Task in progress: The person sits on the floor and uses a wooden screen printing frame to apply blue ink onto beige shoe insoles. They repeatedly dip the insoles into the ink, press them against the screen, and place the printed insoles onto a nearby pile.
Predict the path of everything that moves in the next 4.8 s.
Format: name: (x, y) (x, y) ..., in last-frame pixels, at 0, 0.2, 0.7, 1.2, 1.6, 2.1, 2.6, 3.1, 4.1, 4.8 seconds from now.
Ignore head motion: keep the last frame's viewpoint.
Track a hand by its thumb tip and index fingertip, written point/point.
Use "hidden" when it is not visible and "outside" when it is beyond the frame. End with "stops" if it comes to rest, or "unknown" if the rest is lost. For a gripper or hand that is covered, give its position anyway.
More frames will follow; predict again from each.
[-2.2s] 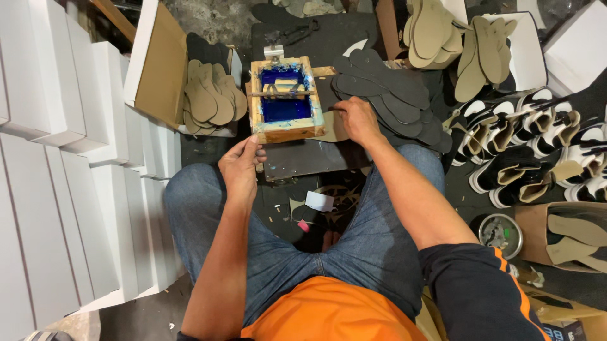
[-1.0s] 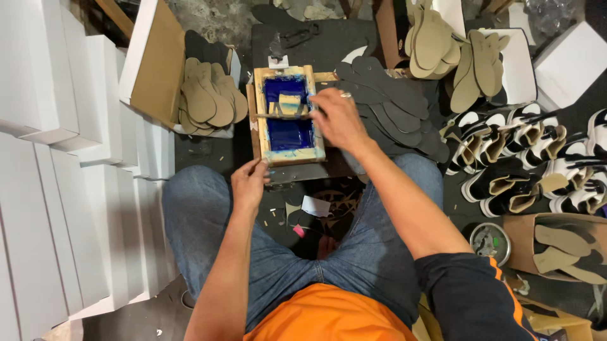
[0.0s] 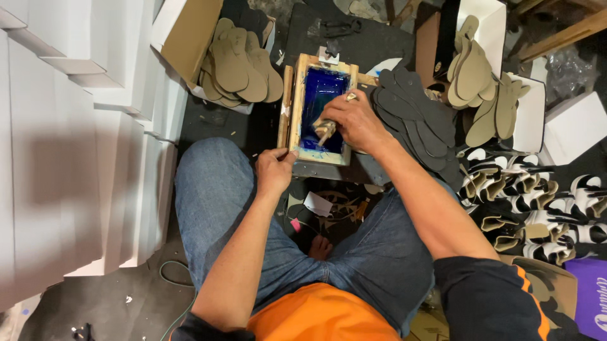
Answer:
wooden screen printing frame: (323, 111) (324, 111) (325, 111) (324, 112) (328, 109) (330, 108) (332, 108) (326, 107) (326, 107) (338, 102)
small wooden squeegee: (328, 123) (319, 129) (338, 130) (325, 101) (335, 100) stops
beige insole with black underside: hidden (379, 139) (379, 139) (379, 139) (369, 139) (368, 133) (398, 134) (534, 98) (511, 115) (511, 115)
beige insole with black underside: hidden hidden hidden hidden hidden hidden hidden hidden (448, 104) (365, 136)
left hand: (297, 155)/(289, 153) (298, 154)/(290, 152) (297, 154)/(289, 152) (297, 155)/(290, 153) (294, 148)/(290, 147) (291, 146)/(287, 143) (292, 146)/(289, 144) (284, 147)/(282, 144) (290, 147)/(283, 142) (299, 134)/(293, 133)
right hand: (332, 125)/(326, 120) (319, 125)/(316, 126) (329, 123)/(332, 127) (331, 104)/(327, 91) (377, 137)/(390, 118) (394, 142)/(398, 134) (447, 163)/(449, 154) (545, 148)/(555, 144) (489, 130)/(491, 115) (389, 127)/(384, 118)

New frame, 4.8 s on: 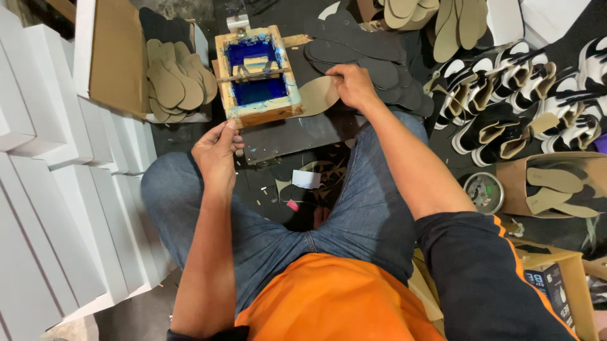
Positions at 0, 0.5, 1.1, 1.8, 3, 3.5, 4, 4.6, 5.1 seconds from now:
wooden screen printing frame: (258, 76) (258, 76) (258, 77) (259, 88) stops
small wooden squeegee: (256, 69) (256, 69) (256, 69) (256, 86) (258, 105) (269, 102) (255, 78) (261, 77) (261, 77)
beige insole with black underside: (316, 97) (315, 95) (314, 94) (321, 86) (321, 86) (321, 86) (321, 86) (318, 96) (357, 88)
left hand: (233, 122)/(230, 123) (233, 122)/(230, 122) (233, 123)/(230, 123) (248, 140)/(244, 138) (254, 140)/(248, 140) (251, 140)/(244, 141) (254, 140)/(249, 141) (245, 135)/(237, 129) (246, 139)/(236, 131)
right hand: (335, 79)/(327, 72) (333, 80)/(323, 73) (333, 79)/(323, 73) (270, 110)/(260, 86) (256, 101)/(251, 107) (263, 99)/(268, 105) (267, 82)/(254, 64) (326, 98)/(330, 75) (401, 88)/(402, 77)

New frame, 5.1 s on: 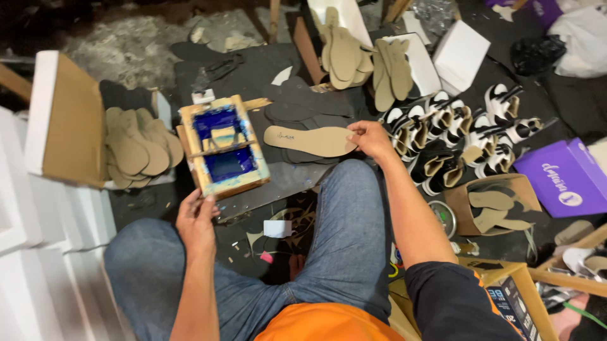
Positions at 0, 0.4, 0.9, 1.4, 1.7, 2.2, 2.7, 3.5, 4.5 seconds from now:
beige insole with black underside: (311, 140) (321, 117) (410, 58) (396, 72) stops
beige insole with black underside: hidden hidden hidden (302, 102) (305, 101) (295, 139) (278, 155) (276, 155) (287, 144)
left hand: (211, 198)/(199, 191) (209, 198)/(201, 191) (207, 198)/(199, 193) (209, 200)/(201, 194) (209, 200)/(202, 194) (206, 194)/(197, 190) (205, 188)/(194, 187) (206, 190)/(187, 188) (222, 205)/(212, 199)
right hand: (349, 138)/(348, 129) (362, 130)/(362, 124) (425, 85)/(424, 94) (319, 114)/(318, 100) (328, 106)/(326, 109) (323, 126)/(315, 122) (282, 138)/(277, 138) (277, 138)/(274, 138) (234, 144)/(225, 135)

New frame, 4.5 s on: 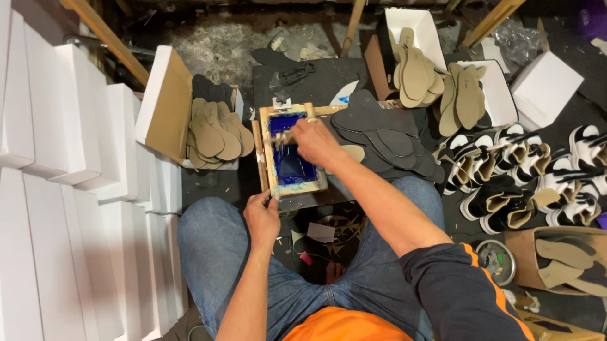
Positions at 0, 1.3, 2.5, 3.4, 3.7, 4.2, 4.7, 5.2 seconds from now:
small wooden squeegee: (287, 137) (301, 157) (296, 139) stops
beige insole with black underside: (351, 153) (351, 153) (339, 159) (443, 107) (471, 99) stops
beige insole with black underside: hidden hidden hidden hidden hidden hidden (370, 127) (407, 100)
left hand: (278, 198)/(271, 191) (279, 197)/(271, 190) (274, 189)/(264, 183) (270, 189)/(263, 184) stops
right hand: (298, 144)/(293, 134) (291, 157)/(297, 160) (358, 158)/(356, 149) (469, 149)/(474, 143) (511, 122)/(517, 128) (363, 131)/(366, 111) (348, 125)/(350, 115) (427, 107)/(430, 105)

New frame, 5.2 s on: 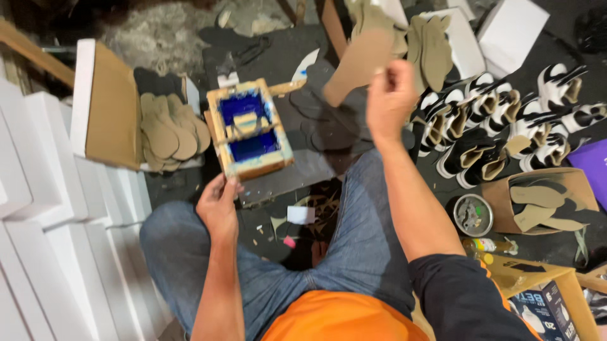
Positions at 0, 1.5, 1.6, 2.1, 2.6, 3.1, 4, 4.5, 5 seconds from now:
small wooden squeegee: (247, 126) (247, 126) (247, 126) (246, 135) (241, 149) (259, 146) (245, 118) stops
beige insole with black underside: (358, 66) (308, 137) (308, 135) (308, 132) (308, 132) hidden hidden (309, 125) (332, 120)
left hand: (234, 179)/(225, 175) (226, 170)/(221, 167) (228, 170)/(222, 167) (247, 188)/(239, 181) (249, 183)/(238, 183) (247, 184)/(237, 184) (249, 179)/(234, 174) (241, 178)/(225, 169) (241, 179)/(228, 172)
right hand: (382, 71)/(384, 68) (317, 144)/(329, 143) (321, 142)/(334, 141) (257, 139)/(246, 134) (251, 138)/(243, 145) (259, 144)/(265, 149) (273, 117)/(270, 106) (334, 123)/(332, 116) (373, 132)/(374, 124)

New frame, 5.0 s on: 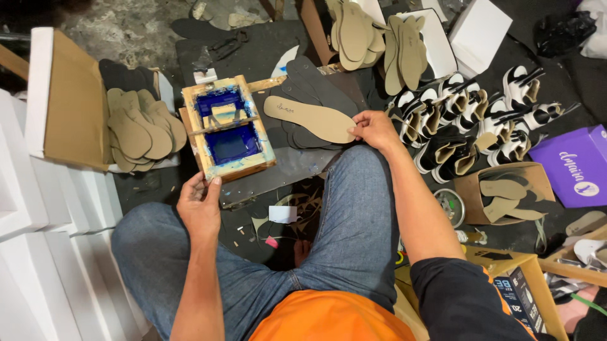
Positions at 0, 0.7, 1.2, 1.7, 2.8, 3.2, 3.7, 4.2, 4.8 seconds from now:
small wooden squeegee: (225, 117) (225, 117) (225, 117) (225, 117) (225, 117) (225, 117) (223, 127) (232, 138) (231, 150)
beige insole with black underside: (311, 118) (426, 43) (409, 61) stops
beige insole with black underside: hidden hidden (321, 100) (333, 76) (280, 137) stops
left hand: (218, 180)/(203, 173) (218, 180)/(203, 174) (218, 181)/(202, 175) (216, 178)/(200, 172) (203, 162)/(194, 162) (205, 161)/(195, 161) (227, 189)/(216, 181) stops
right hand: (351, 130)/(353, 122) (397, 77)/(419, 70) (332, 119)/(340, 106) (369, 84)/(364, 81) (286, 120)/(281, 117) (289, 121)/(290, 114) (243, 137)/(231, 121) (242, 129)/(232, 131) (228, 141)/(238, 148)

